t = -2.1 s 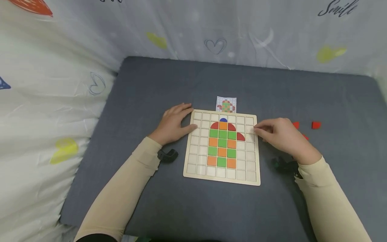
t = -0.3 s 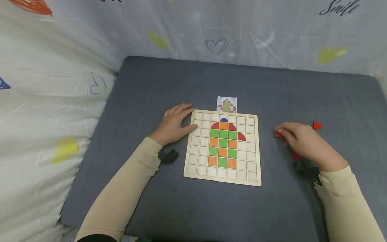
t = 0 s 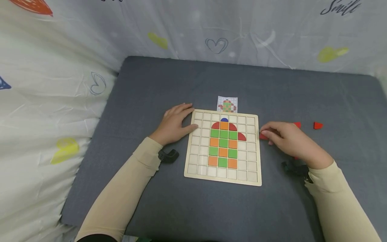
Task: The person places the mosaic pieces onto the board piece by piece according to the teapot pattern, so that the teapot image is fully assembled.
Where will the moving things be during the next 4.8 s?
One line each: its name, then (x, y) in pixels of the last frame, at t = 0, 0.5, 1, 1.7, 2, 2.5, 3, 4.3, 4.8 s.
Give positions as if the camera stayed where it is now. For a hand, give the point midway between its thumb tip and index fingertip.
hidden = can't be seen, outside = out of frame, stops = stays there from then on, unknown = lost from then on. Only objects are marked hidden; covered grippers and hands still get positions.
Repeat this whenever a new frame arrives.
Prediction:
red quarter-circle tile: (263, 136) (252, 144) stops
red quarter-circle tile: (298, 125) (298, 125) (298, 125) (298, 125) (297, 126) (296, 126) (297, 127) (262, 141) (252, 155)
right hand: (259, 134) (249, 143) (250, 144) (252, 142) (270, 131) (293, 123) (295, 125) (262, 141) (252, 155)

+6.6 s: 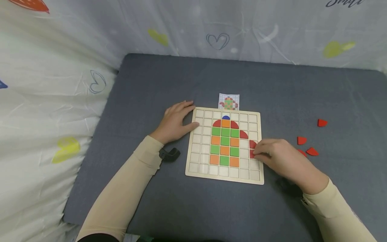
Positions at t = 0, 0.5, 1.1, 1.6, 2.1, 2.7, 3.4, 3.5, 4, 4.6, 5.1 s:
red quarter-circle tile: (302, 141) (302, 140) (302, 140) (300, 140) (292, 143) (264, 150) (244, 164) stops
right hand: (252, 157) (273, 148) (297, 141) (298, 141) (291, 144) (263, 152) (243, 164) (242, 163) (241, 164) (240, 165) (255, 150)

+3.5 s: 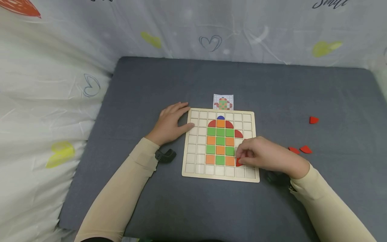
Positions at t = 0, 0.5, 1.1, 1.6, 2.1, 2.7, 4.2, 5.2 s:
red quarter-circle tile: (294, 150) (294, 150) (294, 150) (294, 150) (294, 150) (294, 150) (263, 131) (223, 130)
right hand: (238, 162) (237, 163) (236, 164) (250, 148) (282, 137) (291, 152) (259, 135) (222, 131)

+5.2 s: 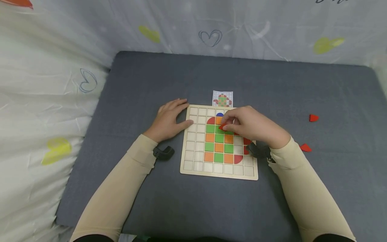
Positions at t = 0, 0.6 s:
red quarter-circle tile: (223, 127) (203, 133)
right hand: (221, 128) (202, 135)

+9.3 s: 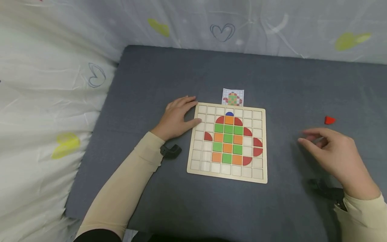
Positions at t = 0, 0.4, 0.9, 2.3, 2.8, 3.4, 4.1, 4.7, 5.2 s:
red quarter-circle tile: (319, 152) (319, 152) (319, 152) (289, 138) (237, 124) (199, 133) stops
right hand: (299, 137) (320, 145) (327, 157) (289, 141) (234, 128) (199, 133) (197, 137) (197, 138) (221, 120)

